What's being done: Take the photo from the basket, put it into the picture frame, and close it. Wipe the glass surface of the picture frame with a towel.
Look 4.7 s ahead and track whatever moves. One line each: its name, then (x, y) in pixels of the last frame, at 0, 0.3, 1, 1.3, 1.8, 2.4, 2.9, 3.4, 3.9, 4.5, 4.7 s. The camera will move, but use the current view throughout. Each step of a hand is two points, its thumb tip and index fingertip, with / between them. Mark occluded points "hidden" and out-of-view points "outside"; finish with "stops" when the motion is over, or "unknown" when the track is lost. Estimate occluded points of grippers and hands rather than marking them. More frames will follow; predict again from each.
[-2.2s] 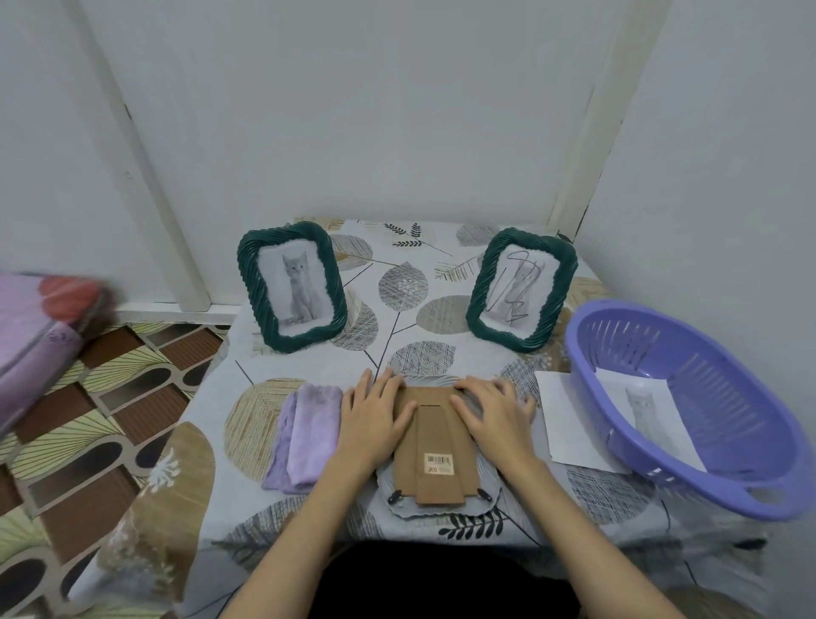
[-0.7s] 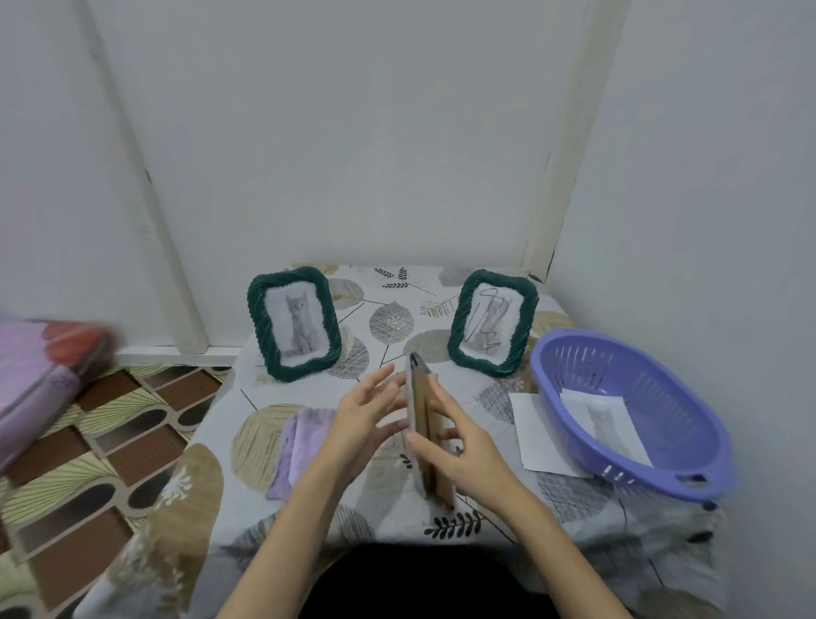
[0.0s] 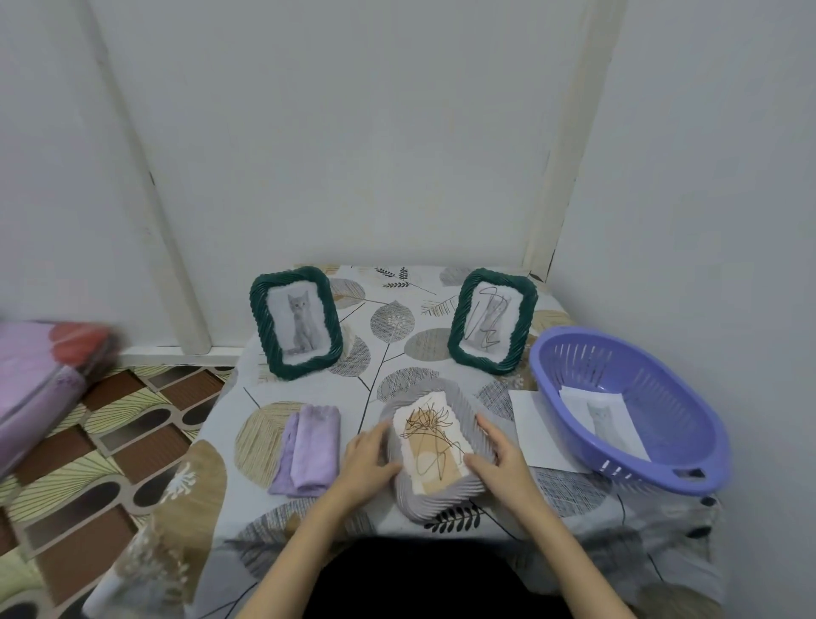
gray picture frame: (433, 444) (430, 457) (421, 456) stops
purple towel: (306, 449) (306, 449) (318, 446) (315, 447) (412, 427) (441, 445) (442, 440) (437, 445) (437, 439) (420, 419) (411, 448)
left hand: (399, 466)/(391, 422) (387, 452)/(391, 415) (313, 433)/(300, 436) (310, 436)/(300, 427) (405, 418)/(398, 404) (384, 430)/(386, 423) (405, 489)/(395, 408) (401, 475)/(388, 419) (407, 515)/(389, 423) (411, 516)/(385, 421) (411, 514)/(380, 419)
right hand: (463, 461)/(471, 417) (458, 475)/(475, 440) (427, 508)/(461, 451) (425, 506)/(461, 447) (421, 409)/(422, 397) (435, 480)/(439, 459) (436, 450)/(441, 417) (435, 455)/(442, 428) (437, 439)/(438, 424) (416, 409)/(419, 399) (415, 466)/(409, 443)

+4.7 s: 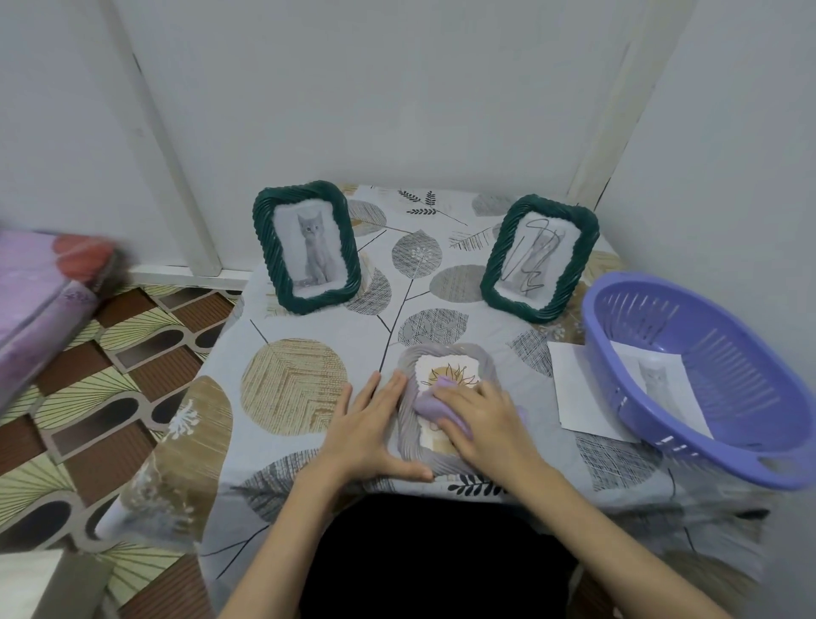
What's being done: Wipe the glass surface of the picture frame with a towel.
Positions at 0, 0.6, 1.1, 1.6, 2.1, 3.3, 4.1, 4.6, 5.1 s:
purple towel: (437, 403) (462, 392) (447, 383) (434, 406) (475, 438) (460, 369) (477, 435) (464, 375) (475, 377)
left hand: (434, 473)/(401, 367) (431, 474)/(404, 369) (432, 473)/(405, 368) (432, 472)/(406, 368) (432, 477)/(406, 368) (432, 475)/(406, 370) (431, 474)/(406, 370) (432, 472)/(406, 369) (456, 372)/(453, 340)
right hand: (440, 422)/(434, 396) (458, 398)/(461, 380) (441, 387)/(443, 372) (430, 413)/(424, 400) (474, 442)/(465, 428) (456, 361)/(455, 353) (470, 437)/(462, 426) (466, 351)/(463, 349) (481, 388)/(491, 350)

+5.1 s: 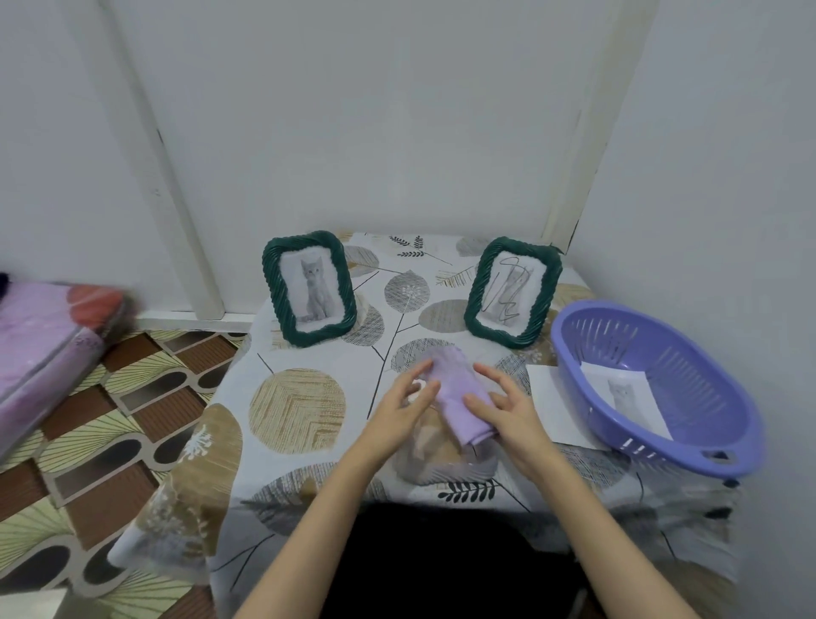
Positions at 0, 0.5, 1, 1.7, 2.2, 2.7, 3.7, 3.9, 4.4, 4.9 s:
gray picture frame: (441, 444) (441, 444) (441, 426) (443, 414) (440, 401) (429, 396) (419, 287) (413, 276) (407, 276) (406, 275)
purple towel: (458, 393) (325, 415) (310, 412) stops
left hand: (440, 388)/(437, 360) (317, 396)/(324, 372) (418, 416)/(401, 387) (408, 394)/(394, 336) (408, 376)/(393, 314) (403, 367)/(393, 309) (392, 274)/(384, 231) (388, 266)/(382, 227) (384, 264)/(378, 229) (405, 260)/(409, 233)
right hand: (463, 402)/(471, 369) (465, 422)/(458, 400) (480, 430)/(480, 390) (480, 415)/(511, 358) (457, 392)/(491, 320) (457, 384)/(471, 323) (445, 270)/(432, 230) (437, 262)/(425, 225) (433, 259)/(421, 225) (480, 259)/(483, 231)

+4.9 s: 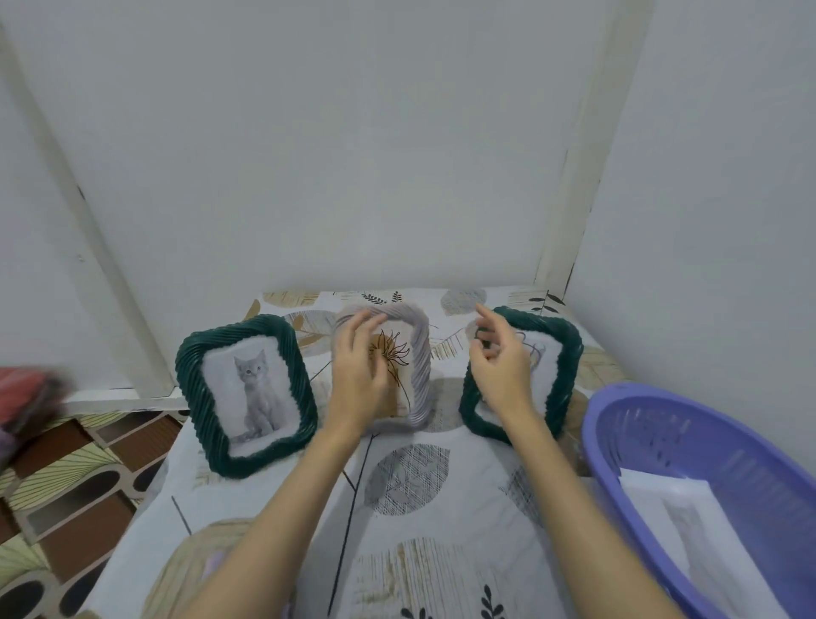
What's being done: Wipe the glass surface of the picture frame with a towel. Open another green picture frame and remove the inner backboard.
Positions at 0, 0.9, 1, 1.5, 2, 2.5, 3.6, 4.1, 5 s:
green picture frame with scribbled glass: (525, 374) (491, 387) (484, 399) (480, 509) (419, 569) (424, 556) outside outside outside
brown cardboard backboard: hidden hidden hidden hidden (433, 555) (426, 551) (435, 617) outside outside
white-backed cat photo: (535, 370) (488, 387) (483, 398) (475, 503) hidden hidden hidden hidden hidden
left hand: (377, 349)/(381, 313) (446, 403)/(440, 332) (437, 417)/(430, 342) (423, 545)/(398, 454) (425, 608)/(404, 503) (375, 588)/(355, 496) (383, 533)/(375, 495) (386, 526)/(381, 511) outside
right hand: (477, 341)/(478, 305) (525, 398)/(565, 338) (522, 412)/(564, 342) (526, 508)/(569, 410) (470, 598)/(451, 521) (455, 583)/(465, 494) (465, 531)/(463, 498) (459, 527)/(459, 508) outside

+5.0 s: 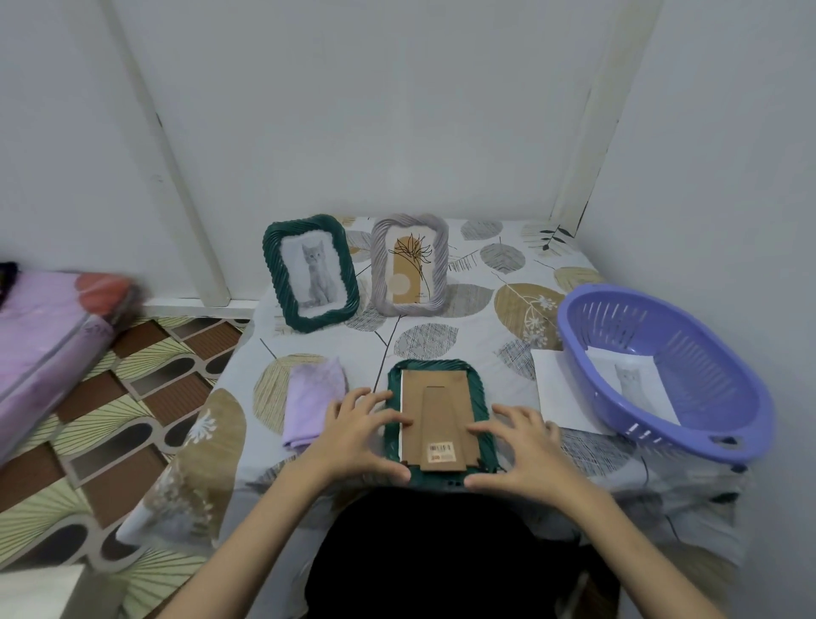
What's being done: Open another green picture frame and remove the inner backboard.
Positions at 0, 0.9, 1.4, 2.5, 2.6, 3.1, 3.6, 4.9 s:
green picture frame with scribbled glass: (439, 422) (439, 411) (439, 411) (426, 405) stops
brown cardboard backboard: (439, 419) (437, 404) (439, 405) (432, 400) (432, 400) (435, 396) (433, 397) (492, 405)
left hand: (411, 471)/(411, 415) (408, 458)/(405, 438) (408, 458)/(407, 440) (387, 405)/(391, 373) (389, 411)/(398, 382) (392, 411)/(403, 391) (393, 412)/(401, 391) (393, 405)/(380, 374)
right hand: (461, 481)/(464, 422) (466, 465)/(473, 438) (466, 462)/(469, 445) (415, 414)/(441, 373) (414, 417)/(438, 378) (423, 411)/(440, 388) (429, 411)/(447, 385) (484, 430)/(505, 409)

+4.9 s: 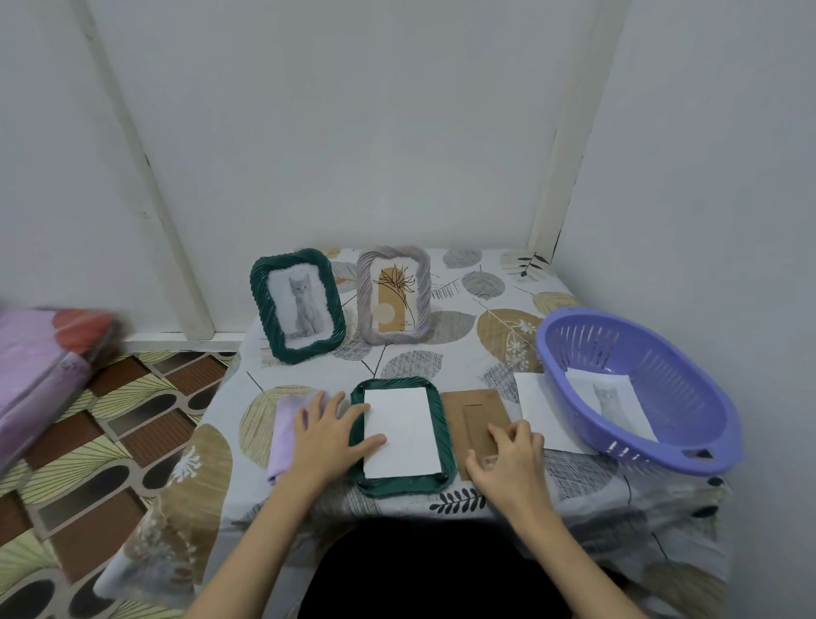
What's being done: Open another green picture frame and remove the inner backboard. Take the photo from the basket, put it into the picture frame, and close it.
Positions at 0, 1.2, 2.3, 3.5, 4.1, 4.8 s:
white-backed cat photo: (400, 431) (399, 426) (531, 413) (551, 416) stops
purple plastic basket: (637, 388) (637, 388) (652, 377) (637, 382) (632, 389) (632, 389)
gray kitten print on paper: (609, 403) (609, 403) (609, 403) (609, 403) (606, 399) (620, 358)
left hand: (381, 433)/(367, 402) (396, 429)/(387, 372) (511, 410)/(511, 370) (518, 341)/(518, 329) (559, 369)/(548, 336) (554, 359)/(542, 329)
right hand: (472, 454)/(492, 432) (418, 453)/(422, 418) (591, 378)/(583, 356) (567, 398)/(558, 371) (602, 432)/(634, 388) (650, 364)/(658, 377)

